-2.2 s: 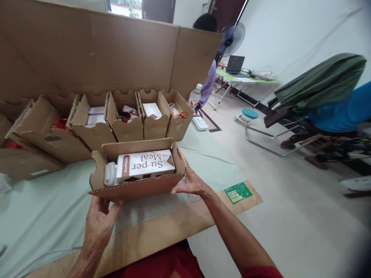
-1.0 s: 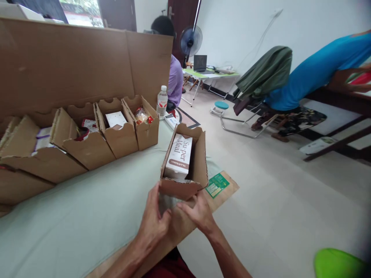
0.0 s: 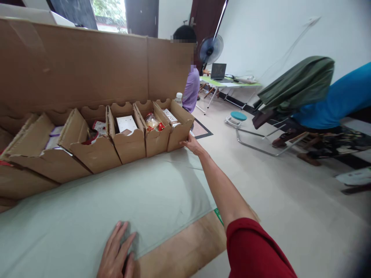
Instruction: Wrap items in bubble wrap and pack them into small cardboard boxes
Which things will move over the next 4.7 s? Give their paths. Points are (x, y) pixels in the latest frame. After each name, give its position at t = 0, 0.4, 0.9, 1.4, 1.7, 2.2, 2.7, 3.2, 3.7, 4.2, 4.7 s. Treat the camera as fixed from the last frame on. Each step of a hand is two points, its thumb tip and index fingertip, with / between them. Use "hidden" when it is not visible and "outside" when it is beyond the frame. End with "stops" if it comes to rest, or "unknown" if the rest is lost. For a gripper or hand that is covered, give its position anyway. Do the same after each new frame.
cardboard box with biscuit packet: (153, 128) (153, 128) (172, 167) (166, 192) (81, 184) (72, 175) stops
bubble wrap sheet: hidden hidden hidden hidden outside outside outside outside (102, 213) (106, 228) (98, 245)
left hand: (126, 249)/(136, 234) (126, 250)/(135, 234) (123, 249)/(126, 227) (135, 246)/(131, 214) (90, 239)/(81, 217) (80, 230)/(73, 207) (80, 268)/(86, 238) (52, 271)/(49, 243) (35, 271)/(19, 248) outside outside
right hand: (178, 141)/(179, 131) (170, 139)/(167, 127) (201, 188)/(198, 185) (188, 216)/(189, 202) (128, 184)/(129, 178) (124, 182)/(127, 183) outside outside (123, 222)/(124, 219) (132, 212)/(128, 204) (142, 259)/(125, 235)

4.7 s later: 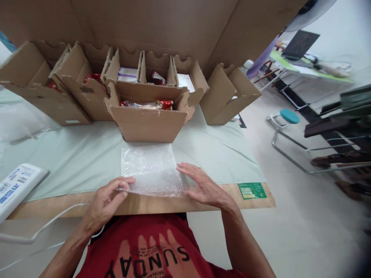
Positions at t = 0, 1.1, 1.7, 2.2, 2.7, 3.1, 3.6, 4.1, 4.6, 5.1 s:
cardboard box with biscuit packet: (150, 114) (150, 114) (150, 114) (150, 114) (150, 114) (150, 114) (150, 114) (150, 114) (151, 107) (150, 102)
bubble wrap sheet: (151, 170) (149, 166) (154, 180) (151, 176) (150, 169) (150, 165) (149, 175) (219, 85) (164, 113) (160, 119)
left hand: (127, 189)/(127, 193) (126, 169)/(119, 159) (139, 157)/(143, 145) (141, 202)/(150, 192) (142, 180)/(142, 170) (138, 176)/(135, 166) (147, 175)/(143, 163) (143, 134)/(142, 108) (141, 121)/(148, 116) (141, 120)/(148, 114)
right hand: (185, 189)/(176, 170) (169, 160)/(172, 152) (167, 196)/(170, 172) (166, 191)/(164, 185) (160, 181)/(161, 165) (156, 182)/(147, 177) (158, 182)/(160, 159) (207, 99)/(208, 93) (165, 113)/(174, 112) (169, 117)/(170, 123)

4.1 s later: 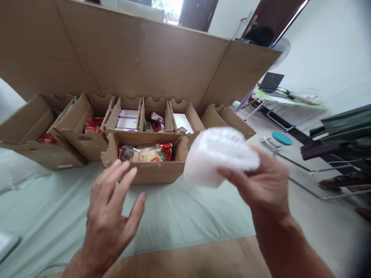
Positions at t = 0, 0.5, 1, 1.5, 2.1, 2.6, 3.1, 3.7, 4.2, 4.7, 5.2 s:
cardboard box with biscuit packet: (148, 159) (148, 156) (146, 154) (150, 157) (149, 159) (126, 164) (132, 168) (166, 207) (204, 173) (219, 167) (211, 149)
bubble wrap sheet: (219, 157) (162, 171) (158, 173) (207, 125) stops
left hand: (138, 195)/(138, 170) (137, 176)/(144, 170) (136, 174)/(144, 167) (126, 179)/(116, 153) (128, 171)/(121, 155) (94, 200)/(83, 171) unknown
right hand: (207, 167)/(207, 156) (162, 159)/(172, 160) (166, 161)/(168, 170) (194, 149)/(188, 150) (178, 168)/(175, 159) (180, 188)/(175, 163) (186, 202)/(179, 172) (214, 213)/(205, 194) (242, 159)/(229, 150) unknown

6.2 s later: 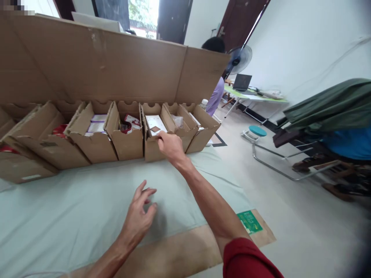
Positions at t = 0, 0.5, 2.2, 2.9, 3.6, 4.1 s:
cardboard box with white and brown carton: (155, 131) (185, 192) (109, 158) stops
bubble wrap sheet: hidden hidden outside (54, 237) (84, 239) (105, 232)
left hand: (155, 202)/(156, 191) (138, 216)/(134, 188) unknown
right hand: (160, 140)/(156, 139) (220, 238)/(227, 208) outside (91, 211)/(99, 207) (94, 272)/(100, 232) (128, 190)/(128, 196)

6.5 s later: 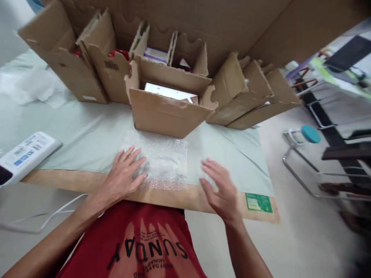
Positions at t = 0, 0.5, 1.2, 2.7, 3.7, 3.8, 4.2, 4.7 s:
bubble wrap sheet: (158, 161) (158, 162) (162, 151) (155, 170) (151, 152) stops
left hand: (144, 171)/(147, 159) (142, 185)/(144, 161) (133, 150)/(132, 153) (143, 193)/(157, 180) (142, 168)/(140, 150) (142, 172)/(142, 155) (140, 167)/(144, 163) (140, 161)/(136, 153)

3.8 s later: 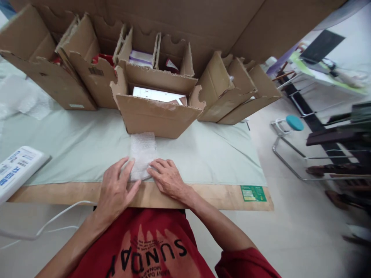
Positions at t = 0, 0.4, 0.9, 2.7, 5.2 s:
bubble wrap sheet: (143, 157) (146, 158) (144, 157) (227, 84) hidden
left hand: (138, 177)/(137, 160) (136, 172)/(139, 167) (135, 166)/(130, 158) (162, 97)/(169, 88) unknown
right hand: (156, 175)/(148, 172) (158, 173)/(154, 166) (151, 165)/(146, 163) (250, 70)/(244, 77) (191, 131)/(193, 123)

